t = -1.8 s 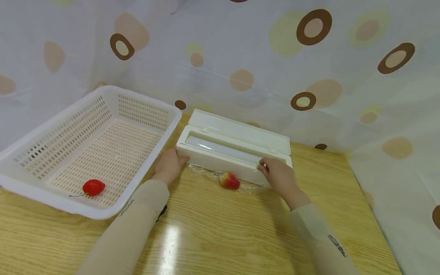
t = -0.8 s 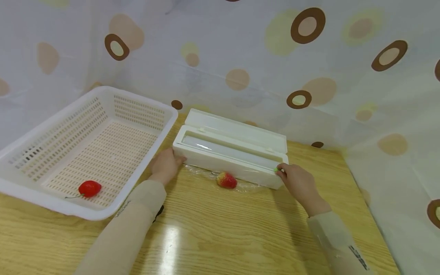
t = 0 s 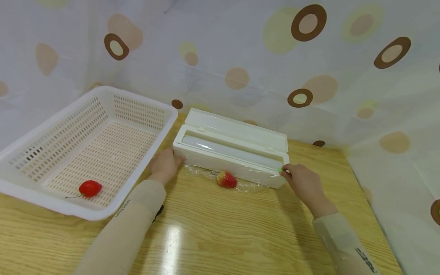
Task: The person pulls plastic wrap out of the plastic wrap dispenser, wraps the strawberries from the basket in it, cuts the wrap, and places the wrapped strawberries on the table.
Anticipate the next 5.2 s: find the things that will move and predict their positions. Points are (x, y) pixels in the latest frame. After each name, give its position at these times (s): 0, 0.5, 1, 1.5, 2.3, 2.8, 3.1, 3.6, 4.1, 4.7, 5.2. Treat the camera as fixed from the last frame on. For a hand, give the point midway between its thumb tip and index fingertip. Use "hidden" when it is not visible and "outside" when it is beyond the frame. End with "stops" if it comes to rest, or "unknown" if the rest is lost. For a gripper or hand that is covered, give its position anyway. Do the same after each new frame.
red and yellow strawberry: (227, 180) (227, 180) (227, 180) (227, 180) (222, 178) (221, 179) (221, 179) (227, 169) (225, 163) (227, 168) (226, 168)
clear plastic wrap sheet: (219, 176) (219, 176) (218, 176) (215, 176) (211, 176) (216, 175) (216, 175) (222, 163) (225, 158) (227, 164) (228, 164)
left hand: (187, 156) (187, 155) (186, 158) (187, 165) (192, 171) (215, 174) (218, 178) (230, 161) (232, 151) (234, 156) (233, 157)
right hand: (285, 173) (287, 172) (257, 175) (247, 187) (228, 177) (229, 179) (228, 181) (232, 174) (232, 178) (240, 166) (244, 158)

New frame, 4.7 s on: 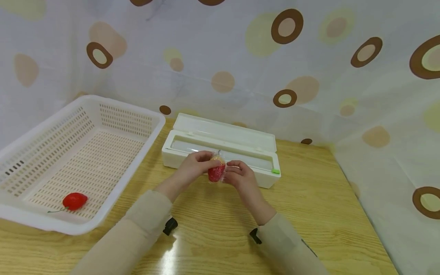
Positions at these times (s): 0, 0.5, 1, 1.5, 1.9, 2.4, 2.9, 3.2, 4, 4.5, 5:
red and yellow strawberry: (217, 170) (216, 170) (217, 171) (217, 171) (218, 173) (225, 171) (280, 165) (298, 169) (289, 180) hidden hidden
clear plastic wrap sheet: (217, 166) (217, 166) (219, 167) (219, 167) (220, 168) (227, 167) (282, 162) (300, 166) (290, 179) hidden hidden
left hand: (224, 158) (222, 159) (225, 161) (224, 161) (226, 161) (231, 161) (216, 158) (205, 156) (189, 143) (190, 144) (185, 139)
right hand: (229, 167) (234, 159) (225, 164) (225, 164) (228, 165) (232, 167) (286, 163) (305, 165) (299, 167) (272, 170) (272, 167)

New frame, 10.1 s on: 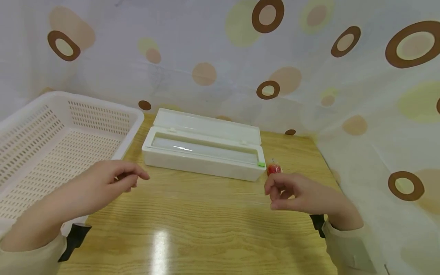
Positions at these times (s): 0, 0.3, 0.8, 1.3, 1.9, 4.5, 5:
red strawberry: hidden (45, 210) (45, 210) (45, 210) (45, 210) hidden (73, 152)
clear plastic wrap sheet: (205, 176) (205, 190) (203, 199) (199, 202) (200, 202) (197, 203) (197, 203)
left hand: (154, 177) (157, 199) (157, 220) (158, 217) (157, 224) unknown
right hand: (273, 199) (270, 218) (261, 232) (254, 237) (251, 236) stops

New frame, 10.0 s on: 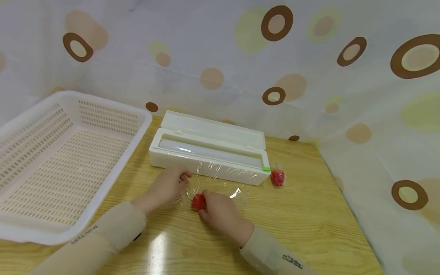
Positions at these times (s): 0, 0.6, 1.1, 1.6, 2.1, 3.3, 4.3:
red strawberry: (199, 202) (199, 202) (199, 202) (199, 201) (198, 201) (200, 193) hidden
left hand: (196, 179) (194, 182) (188, 187) (196, 193) (195, 194) (203, 193) unknown
right hand: (209, 203) (207, 205) (207, 204) (208, 204) (209, 202) (211, 193) unknown

